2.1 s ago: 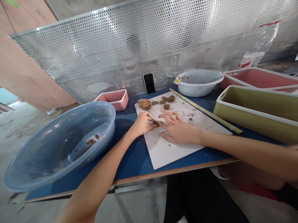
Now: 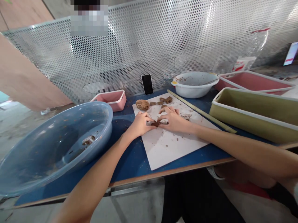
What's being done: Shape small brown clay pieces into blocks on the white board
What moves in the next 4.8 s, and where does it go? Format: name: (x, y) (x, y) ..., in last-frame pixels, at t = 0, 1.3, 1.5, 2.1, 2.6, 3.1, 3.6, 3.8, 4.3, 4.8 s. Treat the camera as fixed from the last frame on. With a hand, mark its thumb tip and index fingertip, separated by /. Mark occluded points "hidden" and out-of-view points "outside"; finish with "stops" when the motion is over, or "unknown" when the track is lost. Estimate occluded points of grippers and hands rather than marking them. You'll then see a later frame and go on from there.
left hand: (157, 127)/(155, 124) (144, 114)/(147, 114) (144, 114)/(147, 115) (144, 114)/(147, 116) (144, 113)/(148, 116) (144, 115)/(148, 116) (143, 114)/(147, 115) (143, 114)/(148, 115) (142, 129)/(150, 130) (143, 129)/(150, 131)
right hand: (157, 125)/(158, 124) (158, 127)/(154, 125) (159, 126)/(153, 127) (159, 128)/(156, 127) (162, 128)/(157, 128) (162, 124)/(158, 124) (157, 130)/(152, 127) stops

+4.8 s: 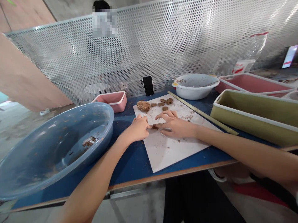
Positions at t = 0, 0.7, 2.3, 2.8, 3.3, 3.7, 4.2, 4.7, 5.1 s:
left hand: (144, 131)/(151, 133) (142, 122)/(150, 121) (141, 120)/(146, 117) (142, 120)/(148, 116) (142, 121)/(149, 117) (142, 120)/(149, 117) (147, 124)/(156, 123) (146, 125)/(156, 124) (142, 122)/(151, 116)
right hand: (161, 131)/(153, 129) (153, 128)/(154, 127) (159, 126)/(155, 125) unknown

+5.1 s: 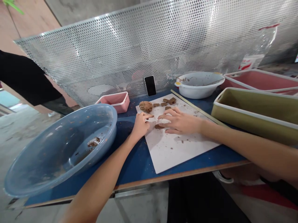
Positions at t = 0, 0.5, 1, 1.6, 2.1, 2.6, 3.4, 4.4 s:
right hand: (164, 133)/(157, 126) (163, 132)/(158, 127) (161, 132)/(157, 127) (161, 122)/(160, 129) (164, 120)/(166, 127) (166, 129)/(162, 128) (167, 132)/(161, 131) (166, 134)/(158, 127)

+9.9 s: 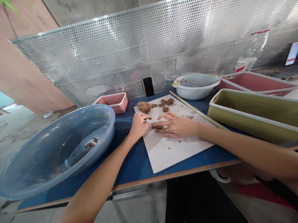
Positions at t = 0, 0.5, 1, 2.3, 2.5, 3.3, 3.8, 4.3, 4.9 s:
right hand: (162, 136)/(155, 134) (163, 131)/(157, 129) (162, 120)/(158, 122) (156, 129)/(158, 129) (156, 129)/(157, 129) (158, 131)/(157, 132) stops

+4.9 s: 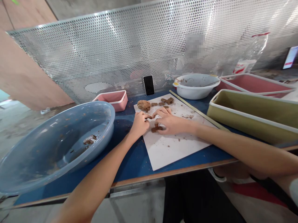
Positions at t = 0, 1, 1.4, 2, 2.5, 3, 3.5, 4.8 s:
left hand: (145, 121)/(152, 119) (159, 131)/(160, 127) (158, 131)/(159, 125) (156, 130)/(157, 124) (155, 128)/(157, 121) (153, 127)/(155, 119) (152, 127)/(155, 120) (145, 119)/(151, 119)
right hand: (156, 130)/(157, 128) (162, 129)/(157, 126) (161, 129)/(161, 127) (158, 129)/(158, 125) (157, 127)/(156, 124) (156, 126)/(156, 123) stops

